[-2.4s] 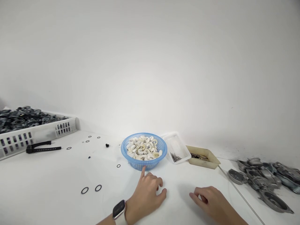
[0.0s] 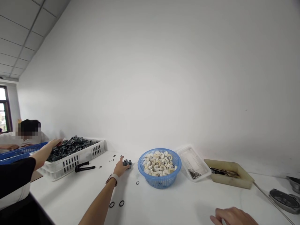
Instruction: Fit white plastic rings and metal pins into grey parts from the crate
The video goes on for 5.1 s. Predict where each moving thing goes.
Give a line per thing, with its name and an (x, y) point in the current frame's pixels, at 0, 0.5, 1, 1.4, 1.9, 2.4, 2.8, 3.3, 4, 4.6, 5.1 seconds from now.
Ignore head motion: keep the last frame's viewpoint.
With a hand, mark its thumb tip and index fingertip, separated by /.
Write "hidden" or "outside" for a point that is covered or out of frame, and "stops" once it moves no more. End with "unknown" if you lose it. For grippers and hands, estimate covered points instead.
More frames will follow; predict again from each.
grey metal carburetor body: (127, 163) (128, 170) outside outside (185, 223) (185, 223) (185, 223) (185, 223) (185, 223) (185, 224) (177, 212)
left hand: (128, 163)/(126, 160) (127, 176)/(132, 166) outside/(186, 220) outside (159, 165)/(159, 162) (162, 166)/(161, 163) (158, 168)/(157, 165) (159, 167)/(159, 163) outside/(181, 209) outside/(184, 211) outside/(187, 208)

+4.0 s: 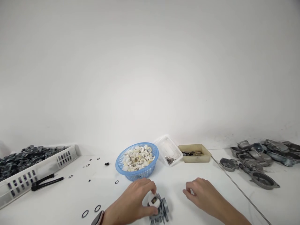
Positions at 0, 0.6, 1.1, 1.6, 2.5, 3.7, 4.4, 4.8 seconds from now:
grey metal carburetor body: (159, 211) (158, 209) (151, 201) (162, 206) (157, 207) (159, 208) stops
white plastic ring: (154, 201) (154, 206) (153, 202) (162, 207) (157, 205) (155, 201) stops
small metal pin: hidden hidden hidden hidden (169, 152) (161, 195) (162, 196) hidden
left hand: (155, 213)/(155, 197) outside/(159, 197) (157, 218)/(161, 194) outside/(166, 197) (162, 224)/(162, 197) (158, 211)/(159, 198) stops
right hand: (187, 187)/(197, 197) (189, 190)/(199, 199) (171, 161)/(171, 162) (169, 162)/(170, 158) (166, 152)/(168, 151) (162, 192)/(161, 192) (166, 196)/(160, 192) (165, 196)/(160, 192)

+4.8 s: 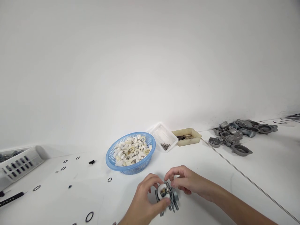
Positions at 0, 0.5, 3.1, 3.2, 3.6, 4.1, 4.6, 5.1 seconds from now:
grey metal carburetor body: (167, 197) (167, 197) hidden (283, 160) (283, 160) hidden hidden hidden
right hand: (173, 184)/(166, 181) (172, 198)/(167, 185) unknown

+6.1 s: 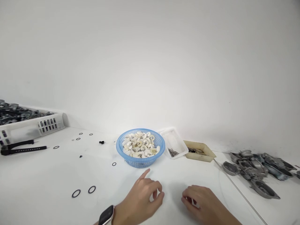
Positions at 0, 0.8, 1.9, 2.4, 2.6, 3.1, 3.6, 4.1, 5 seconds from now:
left hand: (160, 191)/(160, 197) (156, 184)/(157, 188) (156, 183)/(157, 187) (156, 183)/(157, 189) (155, 183)/(156, 189) (156, 183)/(157, 189) (155, 184)/(157, 188) (155, 185)/(157, 187) (160, 198)/(158, 199)
right hand: (185, 196)/(188, 206) (186, 194)/(186, 204) (185, 196)/(188, 207) (185, 195)/(188, 208) (185, 196)/(188, 208) (185, 196)/(190, 208) (185, 196)/(188, 207) (185, 197)/(186, 207) (184, 166)/(185, 172)

